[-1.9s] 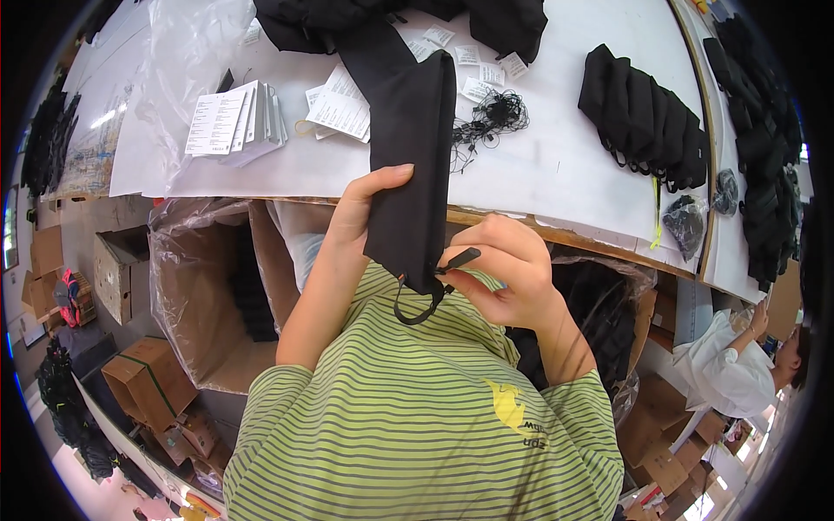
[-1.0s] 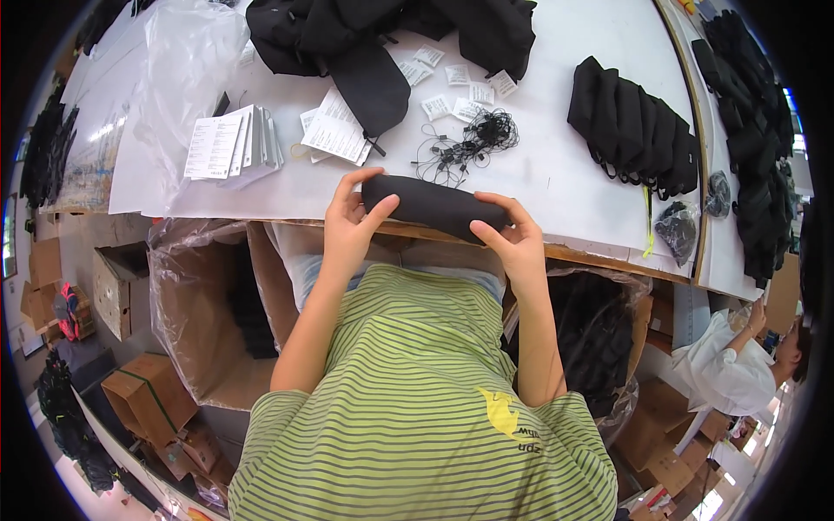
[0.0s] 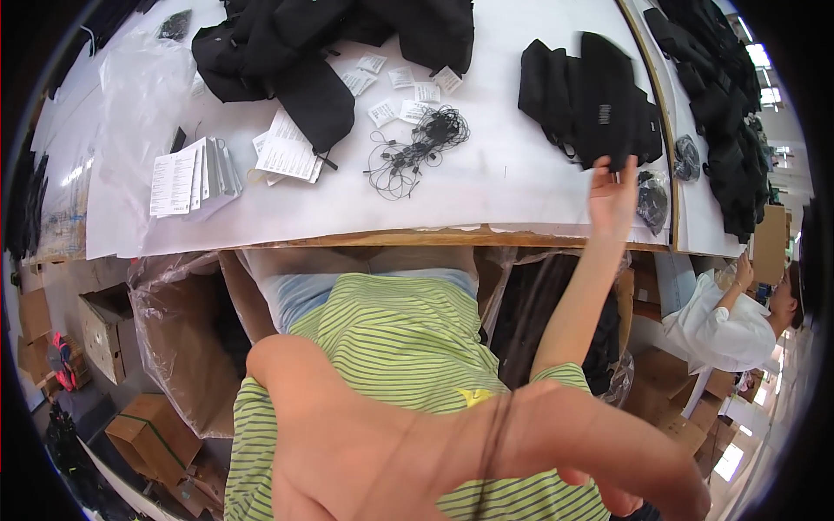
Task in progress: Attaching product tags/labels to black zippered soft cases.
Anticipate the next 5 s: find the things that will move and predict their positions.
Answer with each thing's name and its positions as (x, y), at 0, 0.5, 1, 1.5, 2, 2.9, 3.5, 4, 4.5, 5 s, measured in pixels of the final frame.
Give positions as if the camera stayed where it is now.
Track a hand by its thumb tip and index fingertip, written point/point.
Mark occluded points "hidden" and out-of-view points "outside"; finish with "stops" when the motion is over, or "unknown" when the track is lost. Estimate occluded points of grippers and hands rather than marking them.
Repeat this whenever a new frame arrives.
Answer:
black zippered soft case: (607, 102) (659, 126) (652, 136) stops
black and white product tag: (175, 182) (175, 182) (175, 182) (173, 177) (162, 182) (343, 214) (372, 221) (373, 221) (372, 267) (376, 238)
black tag string: hidden hidden hidden (380, 156) (466, 100) (439, 187) (405, 195) (395, 201) (393, 256) (387, 233)
left hand: (504, 486)/(539, 469) outside/(503, 514) (345, 490)/(381, 516) (176, 177)/(145, 176) (157, 176)/(135, 177) (363, 217)/(347, 186) (379, 218)/(373, 202) (369, 227)/(373, 210) (385, 246)/(383, 239) (376, 224)/(371, 226)
right hand: (635, 161)/(620, 150) (678, 154)/(665, 146) (654, 140)/(664, 140) (378, 165)/(381, 158) (463, 116)/(466, 106) (439, 198)/(444, 195) (403, 205)/(409, 202) (398, 210)/(403, 203) (399, 253)/(402, 245) (392, 238)/(398, 240)

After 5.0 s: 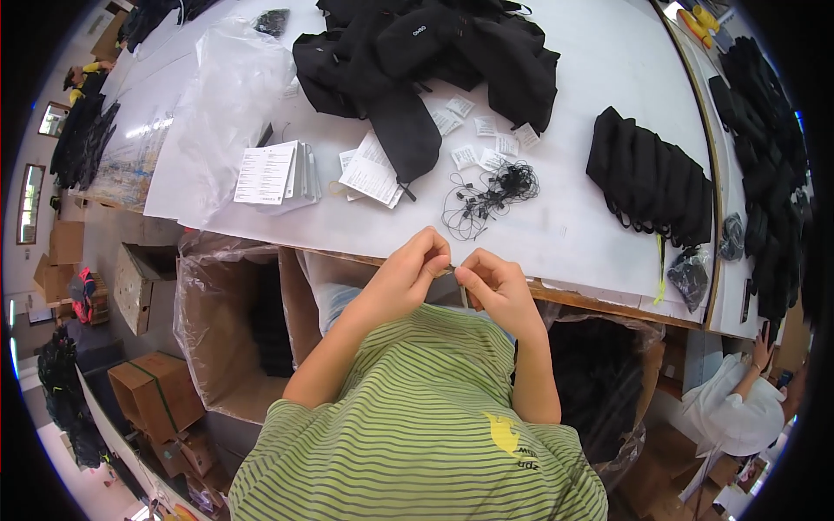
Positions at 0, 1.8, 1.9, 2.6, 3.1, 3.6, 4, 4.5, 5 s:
black zippered soft case: (420, 39) (460, 179) (444, 194) (433, 205) (438, 213) (445, 211) (437, 218) (432, 219) (429, 219)
black and white product tag: (440, 271) (537, 279) (506, 272) (487, 263) (496, 264) (509, 286) (499, 313) (478, 317) hidden
black tag string: (452, 268) (552, 270) (512, 268) (456, 285) (458, 280) (465, 275) (472, 294) (466, 294) (462, 292)
left hand: (444, 259)/(439, 260) (505, 253)/(518, 243) (490, 265)/(486, 252) (450, 295)/(452, 280) (422, 270)/(423, 267) (438, 275)/(440, 271) (443, 281)/(445, 277) (459, 306)/(455, 301) (457, 304)/(451, 300)
right hand: (456, 274)/(460, 277) (544, 282)/(548, 286) (517, 273)/(523, 275) (465, 297)/(466, 291) (484, 290)/(498, 290) (499, 280)/(508, 268) (500, 297)/(502, 290) (472, 286)/(475, 277) (467, 285)/(472, 275)

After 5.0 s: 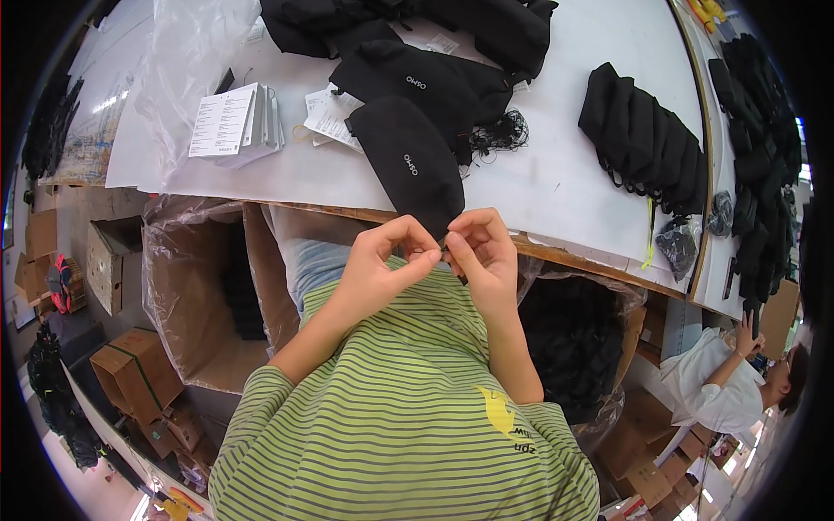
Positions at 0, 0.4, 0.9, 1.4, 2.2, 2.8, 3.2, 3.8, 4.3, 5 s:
black zippered soft case: (407, 163) (405, 164) (404, 163) (419, 149) (398, 209) (399, 211) (398, 207) (388, 170) (401, 187) (405, 172)
black and white product tag: hidden hidden hidden (449, 261) (450, 274) (446, 266) (443, 267) (423, 216) (403, 232) (548, 239)
black tag string: (443, 246) (435, 246) hidden hidden hidden hidden hidden hidden hidden (500, 199)
left hand: (438, 259)/(431, 254) (433, 259)/(428, 257) (437, 289)/(438, 279) (394, 239)/(392, 218) (387, 228)/(394, 209) (380, 232)/(385, 217) (376, 225)/(383, 206) (386, 205)/(375, 194) (401, 220)/(392, 207) (393, 198)/(380, 188)
right hand: (449, 238)/(454, 227) (438, 247)/(444, 239) (409, 225)/(414, 194) (448, 200)/(451, 195) (459, 221)/(457, 212) (451, 210)/(452, 204) unknown

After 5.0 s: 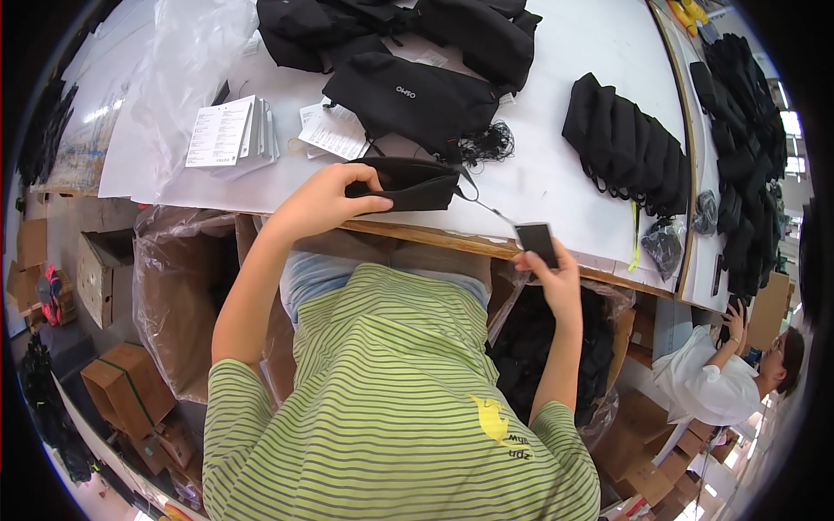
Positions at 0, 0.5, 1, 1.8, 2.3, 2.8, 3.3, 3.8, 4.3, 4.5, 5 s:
black zippered soft case: (397, 184) (417, 286) (416, 285) (416, 265) (431, 259) (452, 192) (415, 158) (452, 214) (448, 225) (410, 190) (397, 188)
black and white product tag: (536, 245) (518, 203) (508, 211) hidden hidden hidden hidden hidden hidden hidden hidden
left hand: (387, 208)/(374, 200) (409, 289)/(395, 275) (409, 289)/(392, 277) (465, 124)/(457, 120) (457, 64)/(449, 51) (427, 170)/(416, 127) (430, 183)/(418, 156) (460, 230)/(449, 194) (454, 228)/(452, 206) (413, 183)/(423, 178) (399, 178)/(408, 173)
right hand: (528, 252)/(527, 243) (517, 201)/(506, 208) (521, 201)/(507, 206) (442, 302)/(467, 295) (453, 293)/(474, 285) (482, 246)/(500, 236) (462, 219)/(466, 215) (512, 179)/(485, 165) (500, 184)/(506, 192) (441, 224)/(453, 229) (424, 250)/(442, 250)

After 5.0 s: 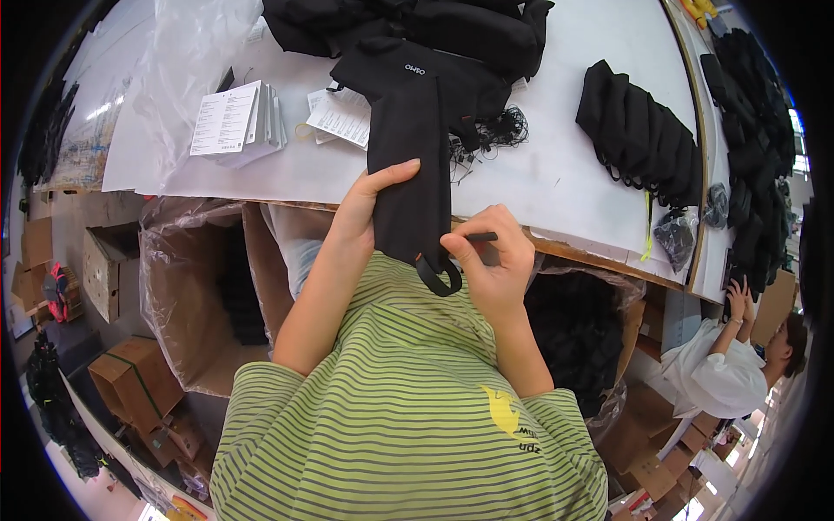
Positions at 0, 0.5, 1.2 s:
left hand: (411, 163)/(420, 158) (410, 166)/(420, 159) (392, 155)/(406, 153)

